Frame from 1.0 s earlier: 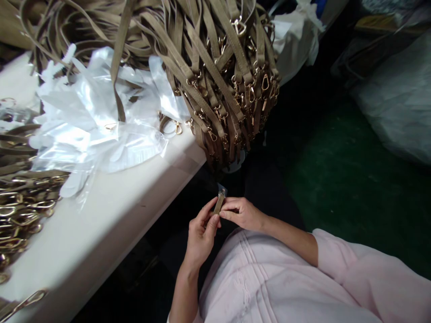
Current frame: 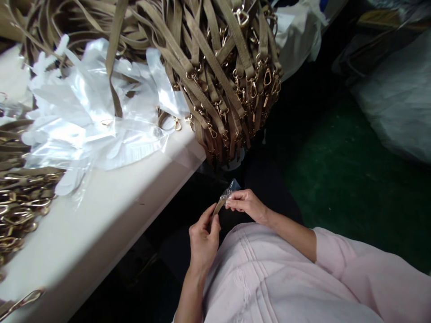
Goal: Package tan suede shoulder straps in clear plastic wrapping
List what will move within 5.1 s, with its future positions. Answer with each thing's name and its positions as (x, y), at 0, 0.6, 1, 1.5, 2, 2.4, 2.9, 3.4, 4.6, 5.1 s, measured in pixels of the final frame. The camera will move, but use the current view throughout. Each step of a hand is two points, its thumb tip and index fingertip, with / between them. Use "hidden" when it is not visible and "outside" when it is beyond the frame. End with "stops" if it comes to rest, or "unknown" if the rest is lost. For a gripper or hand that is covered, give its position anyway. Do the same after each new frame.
tan suede strap with gold clasps: (219, 206) (216, 206) (219, 209) (215, 208) (220, 206) (219, 208) (218, 208) (222, 203) (229, 215) (228, 211)
clear plastic sleeve: (231, 188) (221, 193) (219, 196) (219, 197) (223, 195) (219, 194) (216, 198) (225, 192) (238, 199) (232, 196)
left hand: (219, 215)/(217, 204) (219, 211)/(219, 205) (220, 215)/(220, 206) (217, 213)/(219, 204) (221, 213)/(221, 205) (221, 213)/(221, 209) (221, 216)/(223, 217) (223, 211)/(219, 199) (221, 234)/(224, 222) (232, 216)/(233, 210)
right hand: (226, 202)/(227, 208) (223, 204)/(229, 209) (224, 204)/(223, 207) (220, 215)/(221, 210) (226, 209)/(225, 212) (225, 211)/(225, 213) (225, 209)/(223, 212) (226, 214)/(228, 215) (246, 211)/(248, 213) (236, 240)/(239, 246)

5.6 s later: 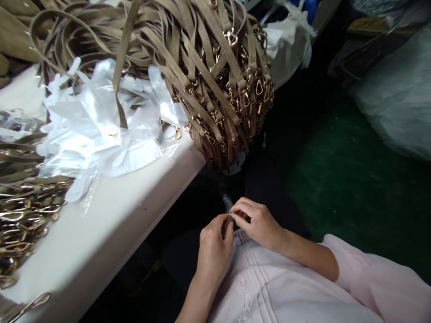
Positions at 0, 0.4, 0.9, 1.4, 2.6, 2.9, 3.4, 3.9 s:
tan suede strap with gold clasps: (228, 221) (233, 213) (227, 212) (222, 204) (222, 207) (218, 204) (225, 212) (225, 203)
clear plastic sleeve: (227, 202) (239, 187) (226, 199) (220, 195) (220, 195) (217, 195) (226, 195) (227, 191)
left hand: (233, 222)/(235, 218) (228, 229)/(231, 228) (229, 221)/(231, 222) (224, 214)/(227, 216) (223, 213)/(226, 217) (219, 210)/(219, 215) (229, 220)/(228, 210) (225, 216)/(226, 213)
right hand: (233, 214)/(231, 215) (240, 195)/(239, 198) (234, 214)/(225, 214) (231, 210)/(229, 213) (229, 211)/(228, 216) (220, 208)/(223, 215) (230, 199)/(231, 201) (228, 210)/(228, 215)

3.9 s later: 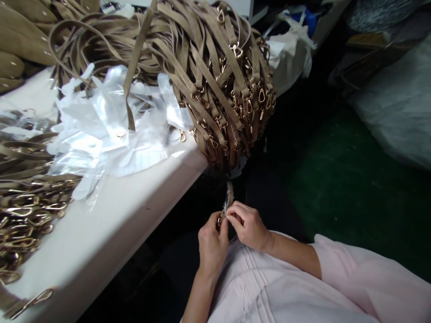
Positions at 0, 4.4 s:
tan suede strap with gold clasps: (226, 206) (165, 250)
clear plastic sleeve: (229, 194) (182, 228)
left hand: (227, 218)/(227, 216) (150, 271)/(152, 258)
right hand: (230, 213)/(229, 218) (231, 186)/(226, 175)

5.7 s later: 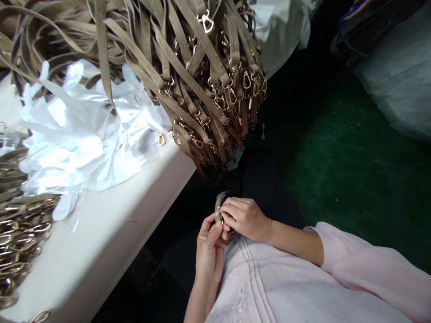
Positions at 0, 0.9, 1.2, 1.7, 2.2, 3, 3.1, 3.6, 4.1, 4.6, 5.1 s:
tan suede strap with gold clasps: (218, 211) (221, 205) (224, 206) (227, 208) (226, 210) (229, 217) (230, 217) (231, 216) (229, 216) (232, 217) (230, 222)
clear plastic sleeve: (220, 201) (220, 197) (225, 196) (230, 195) (228, 199) (232, 205) (233, 205) (232, 208) (230, 204) (234, 208) (236, 210)
left hand: (220, 223)/(219, 215) (222, 219)/(222, 209) (222, 220)/(222, 218) (227, 217)/(229, 213) (227, 221)/(231, 227) (231, 226)/(237, 231) (232, 225)/(236, 235) (233, 225)/(235, 236) (232, 225)/(234, 236) (236, 227)/(237, 238) (234, 223)/(227, 220)
right hand: (224, 211)/(225, 218) (228, 217)/(226, 214) (228, 215)/(228, 218) (231, 214)/(232, 219) (232, 218)/(232, 222) (234, 219)/(232, 219) (235, 218)/(232, 218) (238, 216)/(238, 220) (232, 218)/(233, 217) (241, 217)/(239, 220) (239, 218)/(238, 219)

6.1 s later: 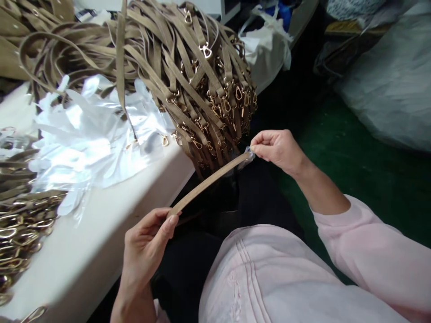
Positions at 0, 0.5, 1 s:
tan suede strap with gold clasps: (207, 182) (206, 186) (193, 192)
clear plastic sleeve: (248, 157) (226, 176) (208, 212)
left hand: (177, 217)/(177, 217) (196, 205)/(199, 210) (176, 210)/(179, 218)
right hand: (251, 149)/(252, 150) (229, 160)/(229, 161) (202, 198)/(211, 194)

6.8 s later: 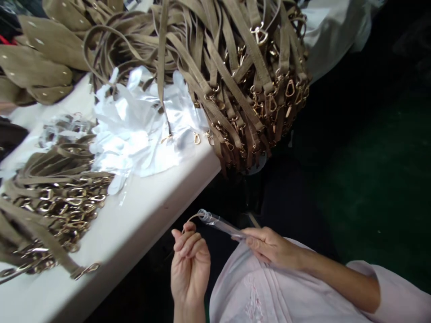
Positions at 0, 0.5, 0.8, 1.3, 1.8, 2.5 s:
tan suede strap with gold clasps: (219, 224) (216, 234) (215, 236) (226, 236) (240, 247) (235, 240)
clear plastic sleeve: (222, 225) (220, 235) (219, 239) (233, 243) (249, 256) (232, 247)
left hand: (179, 231)/(180, 231) (184, 227)/(186, 223) (193, 227)/(198, 221) (230, 246)/(235, 231) (237, 254)/(248, 252) (232, 256)/(243, 266)
right hand: (245, 238)/(233, 239) (233, 244)/(234, 256) (232, 248)/(228, 260) (234, 243)/(225, 260) (239, 226)/(236, 236) (232, 243)/(235, 238)

